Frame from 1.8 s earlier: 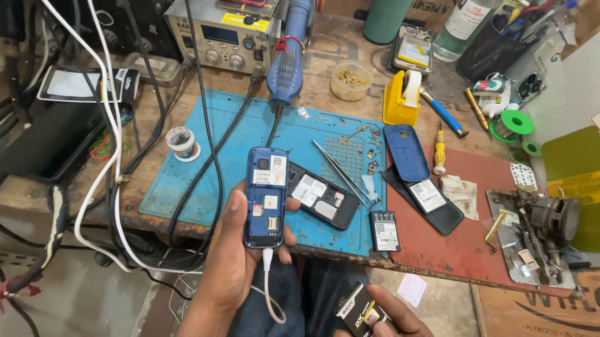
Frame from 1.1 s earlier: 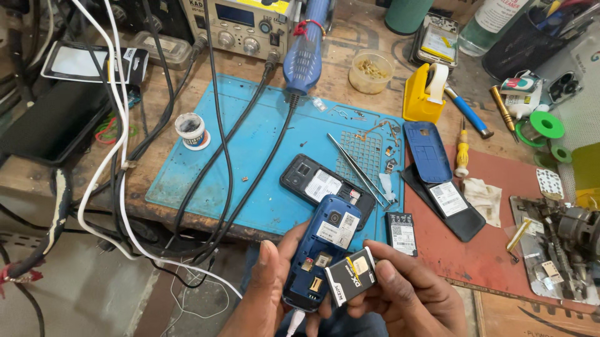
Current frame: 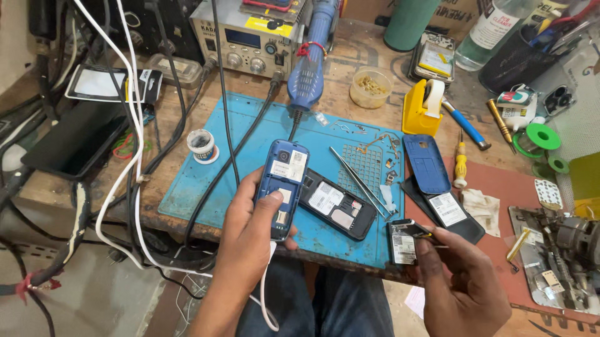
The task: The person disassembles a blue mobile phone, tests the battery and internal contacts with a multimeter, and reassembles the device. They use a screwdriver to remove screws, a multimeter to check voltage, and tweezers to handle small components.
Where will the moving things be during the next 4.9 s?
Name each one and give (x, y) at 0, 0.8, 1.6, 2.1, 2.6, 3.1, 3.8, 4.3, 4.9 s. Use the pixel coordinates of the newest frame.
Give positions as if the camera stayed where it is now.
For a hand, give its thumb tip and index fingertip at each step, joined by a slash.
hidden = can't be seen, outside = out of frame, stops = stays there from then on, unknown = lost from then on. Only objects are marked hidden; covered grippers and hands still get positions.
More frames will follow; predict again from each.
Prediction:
blue mobile phone: (280, 190) (309, 205) (310, 204) (314, 207) (312, 201) (311, 203) (309, 203) (305, 199) (304, 196)
black DX phone battery: (413, 229) (423, 257) (303, 220) (305, 221) (301, 220) (300, 222) (299, 222) (296, 218) (337, 195)
white charging cable: (264, 290) (279, 259) (272, 273) (279, 280) (277, 277) stops
left hand: (277, 195)/(282, 172) (242, 189)/(312, 180) (246, 179)/(311, 171) (307, 205)/(311, 169) (305, 209)/(310, 167) (304, 207)/(309, 167) (302, 207)/(306, 166) (288, 197)/(301, 165) (272, 187)/(295, 157)
right hand: (425, 249)/(442, 235) (431, 260)/(442, 245) (319, 230)/(325, 205) (324, 220)/(323, 204) (320, 220)/(318, 203) (319, 220)/(316, 203) (319, 222)/(316, 204) (311, 220)/(313, 201) (340, 218)/(355, 191)

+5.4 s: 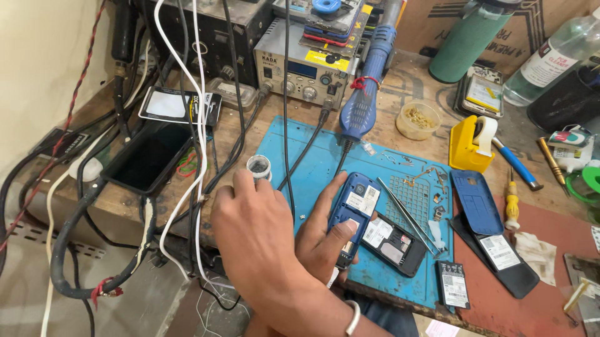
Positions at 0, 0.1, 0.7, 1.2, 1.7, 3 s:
blue mobile phone: (351, 218) (349, 218) (349, 222) (345, 246) (166, 314) (390, 267)
black DX phone battery: (320, 219) (307, 216) (236, 204) stops
white charging cable: (332, 278) (330, 278) (335, 308) (341, 323) (329, 263) (303, 118)
left hand: (352, 225)/(342, 175) (353, 224)/(343, 176) (314, 213)/(354, 193) (316, 250)/(343, 216) (132, 328)/(189, 218) (384, 292)/(389, 278)
right hand: (235, 225)/(233, 216) (232, 229)/(232, 223) (448, 287)/(474, 269) (435, 295)/(464, 272) outside/(388, 310) outside/(420, 325)

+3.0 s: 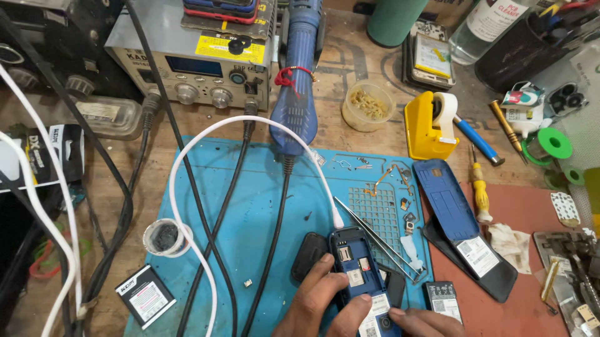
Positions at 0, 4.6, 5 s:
white charging cable: (225, 122) hidden (184, 155)

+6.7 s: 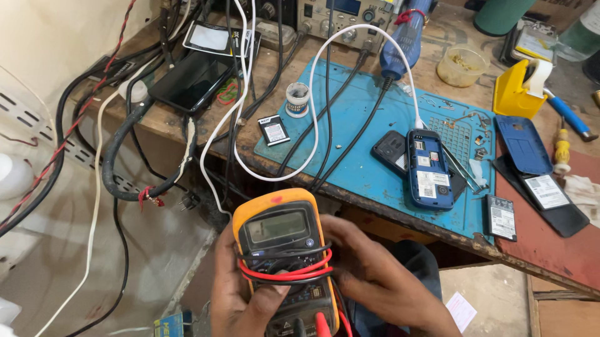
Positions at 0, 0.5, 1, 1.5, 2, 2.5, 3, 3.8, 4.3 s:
orange and grey multimeter: (285, 267) (273, 270) (243, 267) (278, 268) (271, 261) (305, 292) (292, 281) (256, 261) (277, 264)
red multimeter probe: hidden hidden (351, 293) (355, 292) (360, 291) (411, 281) (386, 265) (356, 306) (362, 322)
black multimeter probe: hidden hidden (351, 303) (335, 307) (343, 302) (375, 333) (360, 304) (345, 293) (338, 288)
left hand: (283, 270)/(253, 210) (273, 277)/(239, 212) (243, 263)/(220, 208) (276, 261)/(240, 215) (282, 264)/(237, 211) (306, 282)/(299, 232) (288, 274)/(277, 223) (256, 258)/(233, 211) (280, 259)/(256, 211)
right hand: (333, 277)/(315, 222) (338, 295)/(329, 285) (337, 314)/(328, 284) (314, 306)/(343, 263) (383, 304)/(367, 286) outside (386, 270)/(382, 236) (322, 318)/(315, 271) (336, 299)/(341, 269)

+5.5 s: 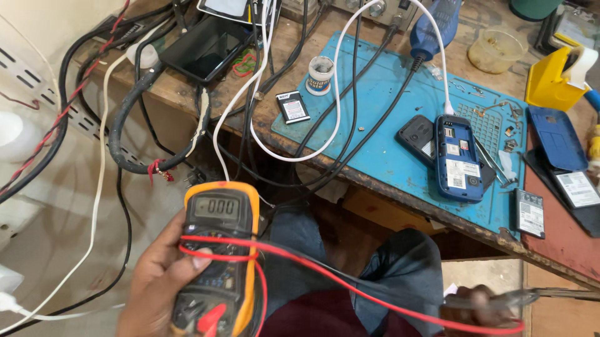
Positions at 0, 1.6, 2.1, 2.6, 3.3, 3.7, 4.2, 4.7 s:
orange and grey multimeter: (216, 260) (357, 34) stops
red multimeter probe: (487, 309) hidden (437, 292) (396, 293) (497, 307) (474, 211) (389, 177) (390, 176)
black multimeter probe: (492, 300) outside (444, 309) (403, 303) (527, 302) (547, 268) (489, 217) (493, 204)
left hand: (207, 258)/(213, 204) (317, 41)/(327, 7) (417, 271)/(426, 250) (375, 280)/(374, 276) (401, 153)/(426, 111) (463, 211)/(474, 196) (416, 161)/(407, 146) (415, 158)/(407, 145)
right hand: (473, 316)/(466, 312) outside/(444, 335) (447, 307)/(433, 295) (437, 303)/(435, 285) (519, 325)/(523, 303) (509, 245)/(516, 234) (467, 186)/(485, 170) (452, 173)/(464, 162)

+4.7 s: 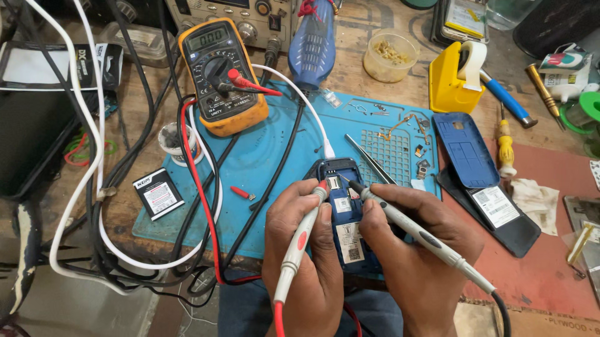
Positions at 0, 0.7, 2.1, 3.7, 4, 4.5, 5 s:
red multimeter probe: (301, 241) (308, 235) (319, 237) (412, 289) (526, 243) (404, 250) (405, 252)
black multimeter probe: (420, 236) (410, 241) (395, 236) hidden (190, 271) (284, 256) (289, 251)
left hand: (324, 211)/(313, 198) (329, 209)/(315, 195) (333, 212)/(324, 203) unknown
right hand: (373, 208)/(383, 190) (368, 209)/(374, 191) (373, 218)/(377, 203) (403, 251)/(408, 241) (515, 246)/(494, 225) (374, 217)/(376, 208) (365, 215)/(371, 207)

